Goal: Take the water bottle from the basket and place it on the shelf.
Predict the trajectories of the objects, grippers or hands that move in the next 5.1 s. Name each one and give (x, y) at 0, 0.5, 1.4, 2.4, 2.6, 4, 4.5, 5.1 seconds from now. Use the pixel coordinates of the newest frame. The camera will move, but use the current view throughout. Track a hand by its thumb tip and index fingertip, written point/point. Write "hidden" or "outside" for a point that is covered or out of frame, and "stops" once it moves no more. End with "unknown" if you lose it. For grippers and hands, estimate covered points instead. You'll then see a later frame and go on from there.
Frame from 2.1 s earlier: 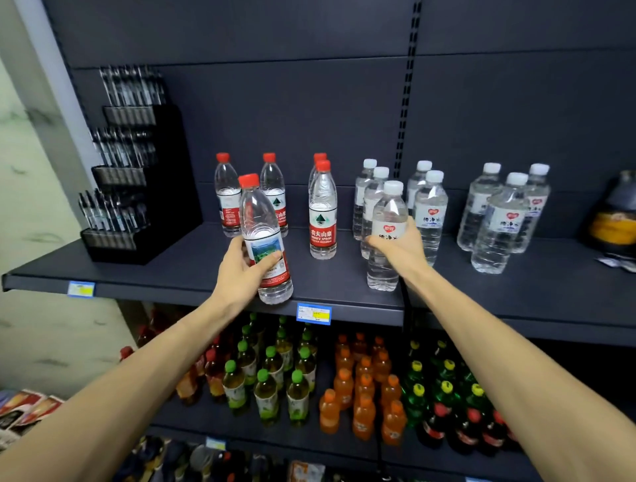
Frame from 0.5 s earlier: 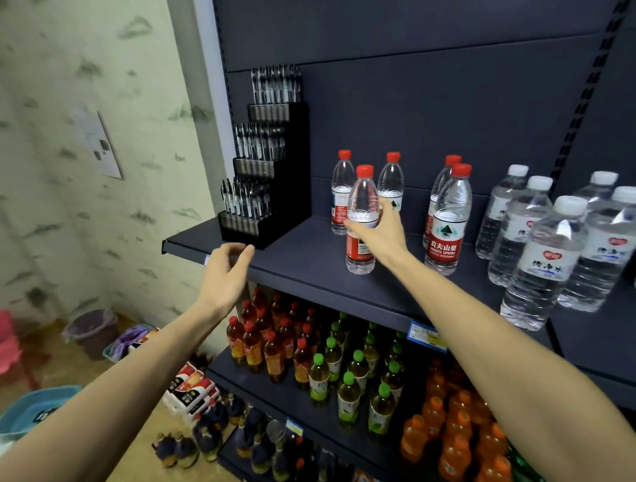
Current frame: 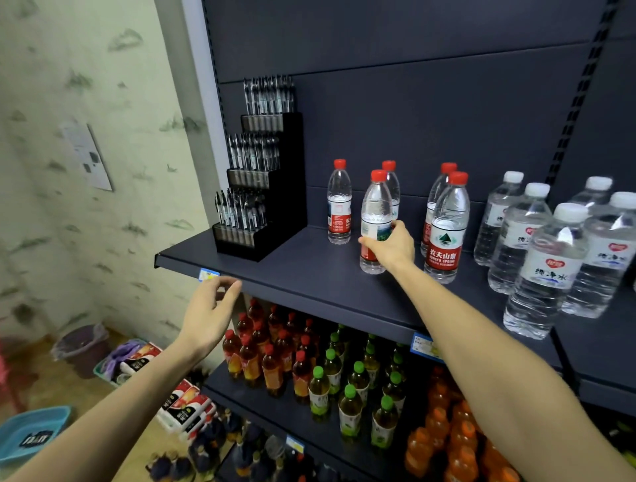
left hand: (237, 282)/(241, 285) (230, 299)/(233, 300) (207, 324)/(208, 328) (104, 479)/outside outside outside outside outside
right hand: (359, 239)/(386, 227) (355, 261)/(374, 244) (360, 251)/(392, 241) (139, 475)/(153, 455) outside/(140, 479) outside outside outside

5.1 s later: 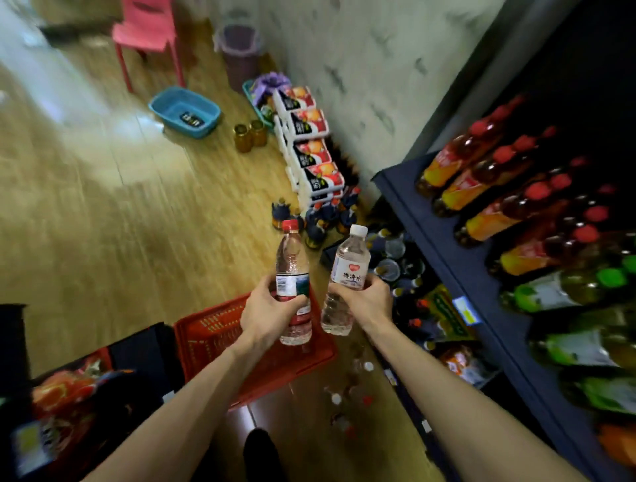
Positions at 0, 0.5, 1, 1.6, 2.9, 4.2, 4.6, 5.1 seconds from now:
red-capped water bottle: (293, 283) (511, 203) hidden hidden hidden hidden hidden hidden
white-capped water bottle: (345, 280) (578, 252) hidden hidden hidden hidden hidden hidden
left hand: (308, 298)/(287, 278) (537, 251)/(476, 188) unknown
right hand: (330, 284)/(348, 279) (542, 261)/(564, 239) unknown

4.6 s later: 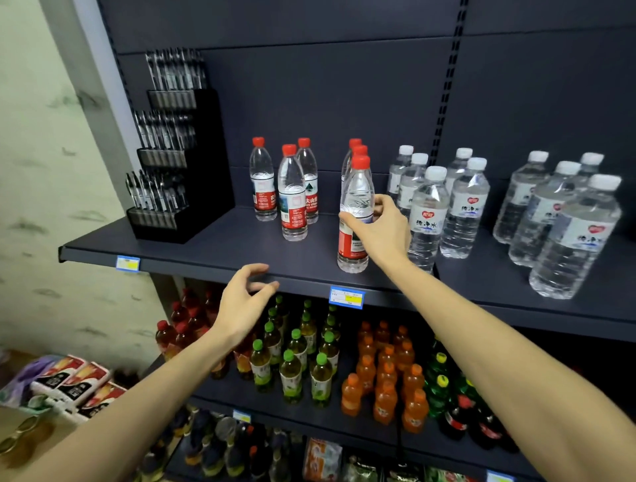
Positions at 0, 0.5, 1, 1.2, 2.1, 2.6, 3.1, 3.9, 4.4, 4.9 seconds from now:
red-capped water bottle: hidden hidden outside outside outside outside outside outside (78, 441) (72, 367)
left hand: (274, 284)/(268, 269) (252, 298)/(248, 285) (182, 357)/(178, 347) (142, 401)/(140, 391) outside outside outside outside (72, 440)/(70, 438) (72, 350)/(68, 351)
right hand: (340, 210)/(366, 201) (340, 211)/(379, 191) (224, 341)/(233, 321) (188, 385)/(195, 368) outside outside outside outside (74, 480)/(98, 449) (61, 400)/(96, 374)

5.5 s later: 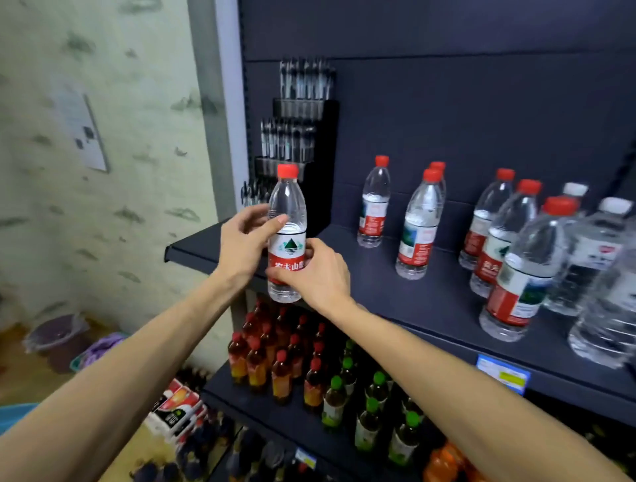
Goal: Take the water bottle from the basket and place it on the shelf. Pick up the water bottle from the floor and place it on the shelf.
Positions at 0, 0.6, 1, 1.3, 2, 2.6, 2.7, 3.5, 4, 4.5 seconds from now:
red-capped water bottle: (286, 235) (354, 226) (359, 217) (363, 215) (366, 203) stops
left hand: (291, 220)/(280, 212) (344, 221)/(346, 216) (353, 218)/(352, 214) (360, 220)/(354, 214) (301, 284)/(302, 274) outside outside outside outside outside
right hand: (272, 268)/(299, 250) (347, 269)/(360, 243) (355, 255)/(369, 235) (359, 256)/(372, 237) (339, 284)/(337, 274) (306, 458)/(305, 443) (306, 477)/(305, 464) outside outside outside

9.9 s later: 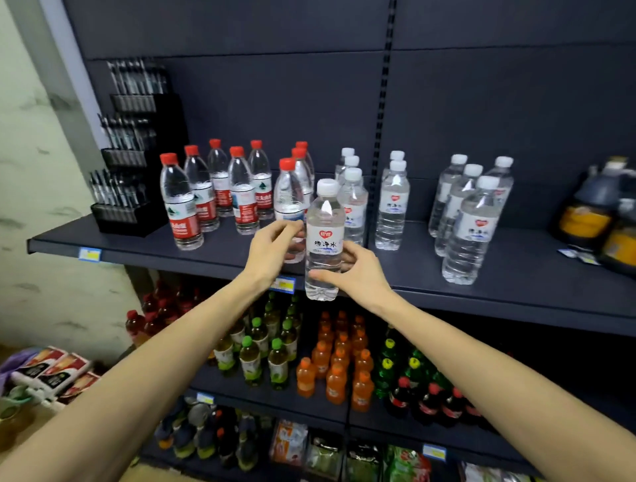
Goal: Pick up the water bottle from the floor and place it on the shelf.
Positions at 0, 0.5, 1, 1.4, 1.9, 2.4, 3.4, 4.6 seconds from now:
white-capped water bottle: (324, 241) (397, 235) (398, 224) (398, 224) (398, 224) hidden hidden hidden
left hand: (298, 227)/(304, 233) (361, 232)/(333, 216) (359, 241)/(334, 227) (354, 243)/(331, 230) (269, 304)/(272, 291) (133, 456)/(141, 447) outside outside
right hand: (310, 278)/(324, 251) (385, 264)/(395, 245) (384, 251)/(396, 233) (394, 243)/(421, 223) (314, 302)/(317, 292) (191, 420)/(192, 409) outside outside

